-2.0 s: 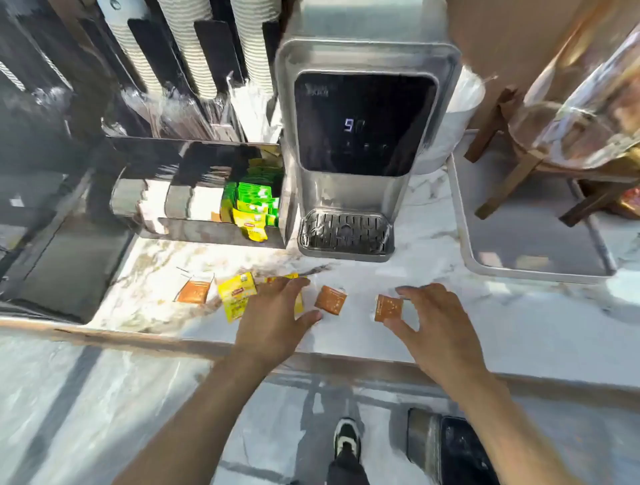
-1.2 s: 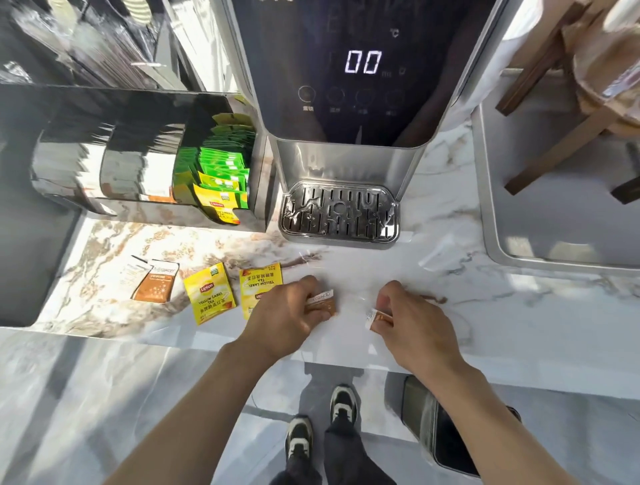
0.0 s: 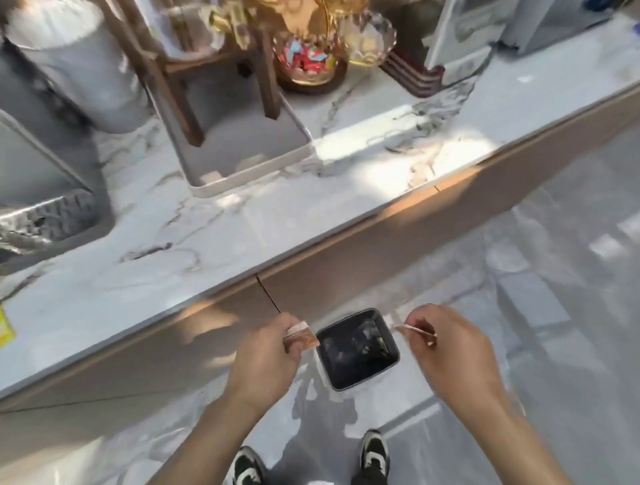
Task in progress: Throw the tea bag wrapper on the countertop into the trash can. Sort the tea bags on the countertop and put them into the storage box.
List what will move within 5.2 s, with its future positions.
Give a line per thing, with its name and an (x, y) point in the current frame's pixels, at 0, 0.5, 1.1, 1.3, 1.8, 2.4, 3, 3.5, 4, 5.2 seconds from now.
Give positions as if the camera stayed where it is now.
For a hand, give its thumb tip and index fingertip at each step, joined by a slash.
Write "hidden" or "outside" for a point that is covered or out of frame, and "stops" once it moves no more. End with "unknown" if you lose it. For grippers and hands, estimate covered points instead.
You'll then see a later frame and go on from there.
brown and white wrapper: (301, 336) (350, 342) hidden hidden hidden hidden hidden hidden hidden hidden
brown and white wrapper: (414, 330) (390, 336) hidden hidden hidden hidden hidden hidden hidden hidden
yellow Lipton tea bag: (4, 326) (4, 326) (4, 326) (4, 326) (4, 326) (4, 326) (4, 326) (4, 326) (4, 326) outside
left hand: (299, 340)/(304, 333) (342, 346)/(348, 340) (343, 356)/(337, 345) (348, 347)/(336, 335) (342, 329)/(318, 298) outside unknown
right hand: (407, 333)/(409, 334) (391, 336)/(389, 335) (374, 352)/(379, 336) (380, 345)/(388, 322) (403, 315)/(415, 271) (188, 335)/(300, 66) unknown

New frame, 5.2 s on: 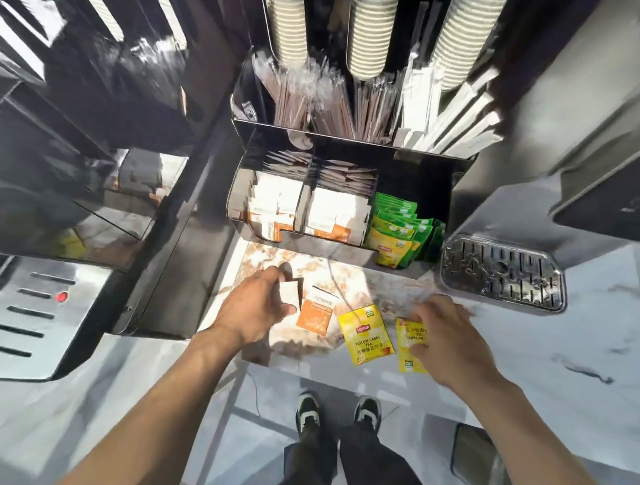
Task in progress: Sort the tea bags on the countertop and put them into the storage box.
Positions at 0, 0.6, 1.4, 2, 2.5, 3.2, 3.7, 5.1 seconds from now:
white sachet: (289, 294) (306, 298) (331, 308) (362, 323) (313, 312) (248, 186) (270, 201) hidden
orange and white sachet: (317, 310) (317, 310) (317, 310) (368, 343) (328, 320) (289, 313) (289, 313) (274, 188)
yellow Lipton tea bag: (365, 334) (365, 334) (365, 334) (388, 340) (379, 318) (402, 220) (399, 227) (398, 240)
yellow Lipton tea bag: (411, 345) (382, 332) (400, 328) (406, 329) (404, 316) (429, 226) (418, 224) (405, 245)
left hand: (293, 309)/(284, 285) (314, 311)/(320, 283) (333, 320)/(346, 294) (369, 328)/(373, 309) (303, 308)/(322, 293) (239, 184)/(257, 176) (247, 205)/(263, 179) (250, 187)/(262, 183)
right hand: (412, 342)/(414, 309) (377, 328)/(372, 293) (395, 324)/(396, 300) (399, 325)/(392, 296) (407, 306)/(397, 285) (435, 222)/(424, 209) (424, 213)/(415, 204) (404, 238)/(418, 213)

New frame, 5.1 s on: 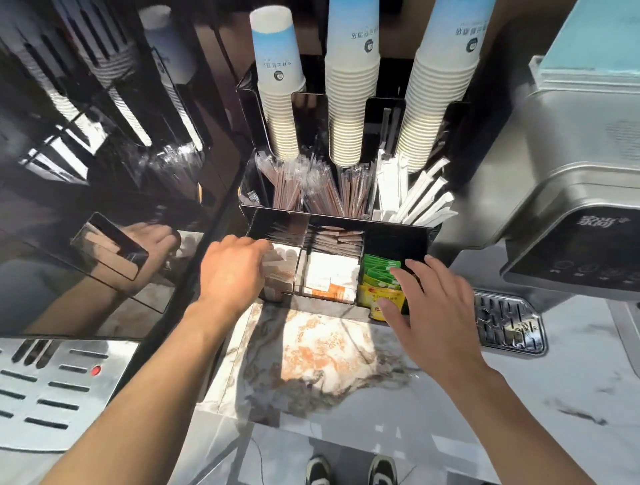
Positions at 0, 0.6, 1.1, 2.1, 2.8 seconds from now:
orange and white sachet: (276, 259) (282, 269) (279, 256) (279, 274) (276, 269)
left hand: (255, 259)/(266, 254) (277, 275)/(281, 264) (265, 246)/(274, 251) (262, 279)/(284, 270) (276, 292)/(291, 273)
right hand: (388, 297)/(398, 274) (396, 298)/(392, 293) (401, 298)/(397, 298) (397, 300)/(393, 297) (395, 304)/(388, 299)

